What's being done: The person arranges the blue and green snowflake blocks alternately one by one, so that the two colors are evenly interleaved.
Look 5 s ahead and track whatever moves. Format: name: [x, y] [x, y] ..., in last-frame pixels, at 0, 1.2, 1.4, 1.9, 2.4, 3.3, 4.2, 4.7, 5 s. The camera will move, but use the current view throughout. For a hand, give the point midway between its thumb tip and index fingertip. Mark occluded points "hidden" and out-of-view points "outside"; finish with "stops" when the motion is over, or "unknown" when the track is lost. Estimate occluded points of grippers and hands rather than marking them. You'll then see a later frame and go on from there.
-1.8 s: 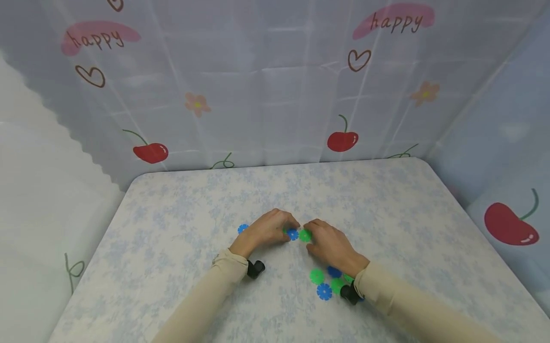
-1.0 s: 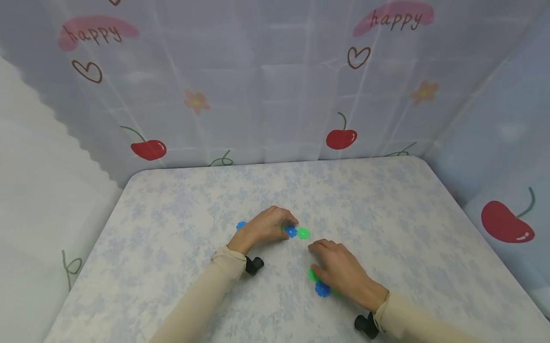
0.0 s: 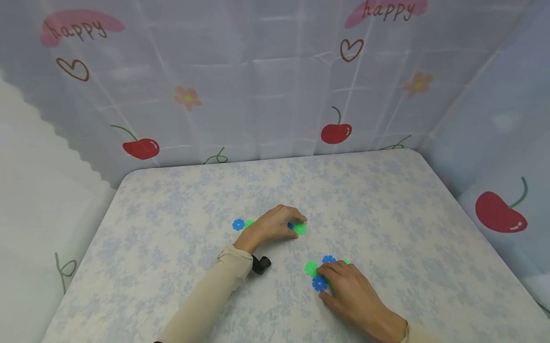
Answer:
blue snowflake block: [320, 283] [313, 292] [313, 279] [313, 243] [313, 233] stops
left hand: [305, 230] [306, 230] [305, 230] [306, 229] [306, 230] [305, 230] [306, 230] [317, 228] [317, 230]
right hand: [321, 284] [314, 291] [314, 280] [314, 243] [314, 234] [313, 233] [310, 274] stops

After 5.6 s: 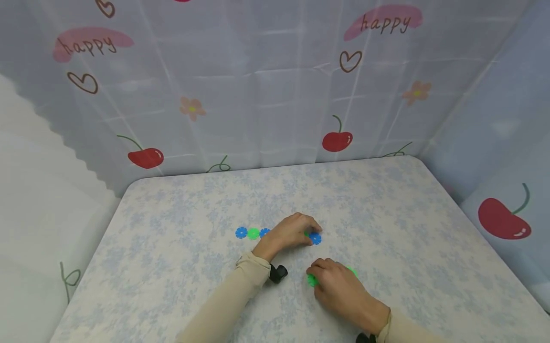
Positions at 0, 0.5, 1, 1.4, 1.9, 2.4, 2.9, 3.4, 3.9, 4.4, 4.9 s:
green snowflake block: [312, 279] [328, 247] [327, 241] stops
blue snowflake block: [333, 270] [333, 270] [333, 270] [333, 270] [333, 270] [331, 269] [328, 270] [325, 272] [330, 261] [341, 244] [340, 241]
left hand: [320, 238] [320, 239] [320, 238] [320, 238] [320, 238] [320, 238] [332, 239] stops
right hand: [316, 278] [328, 249] [328, 241] [327, 240] [327, 242] [333, 273] [331, 273] [329, 271] [332, 264] [341, 245] [341, 243]

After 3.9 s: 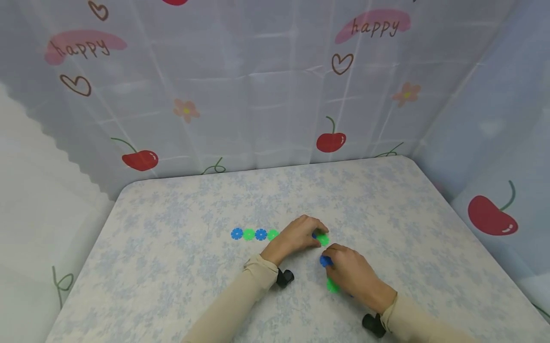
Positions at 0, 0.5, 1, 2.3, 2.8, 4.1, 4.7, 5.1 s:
blue snowflake block: [325, 260] [335, 243] stops
green snowflake block: [332, 286] [332, 286] [332, 286] [334, 283] [332, 286] [341, 258] [349, 241] [348, 240]
left hand: [327, 239] [327, 239] [327, 240] [329, 238] [342, 238] stops
right hand: [327, 263] [336, 244] [336, 242] [331, 282] [331, 288] [340, 258] [348, 241] [347, 240]

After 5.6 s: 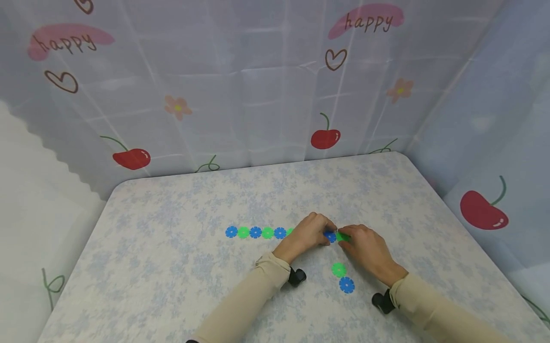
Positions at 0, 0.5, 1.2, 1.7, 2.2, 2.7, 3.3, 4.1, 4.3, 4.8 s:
blue snowflake block: [346, 285] [346, 285] [346, 285] [344, 286] [345, 289] [358, 251] [356, 239] stops
left hand: [336, 237] [336, 236] [351, 236] stops
right hand: [343, 238] [350, 244] [347, 292] [343, 289] [346, 289] [358, 252] [356, 239] [356, 240] [351, 246] [336, 274]

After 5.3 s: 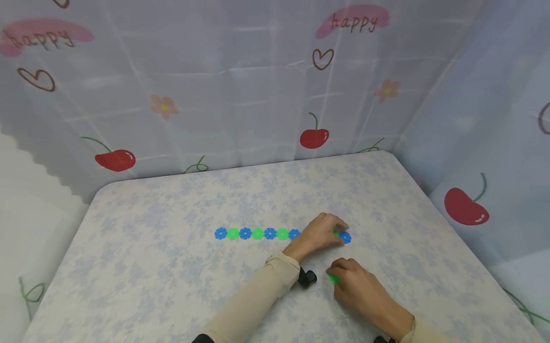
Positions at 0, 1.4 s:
green snowflake block: [334, 278] [360, 242]
right hand: [334, 281] [359, 243]

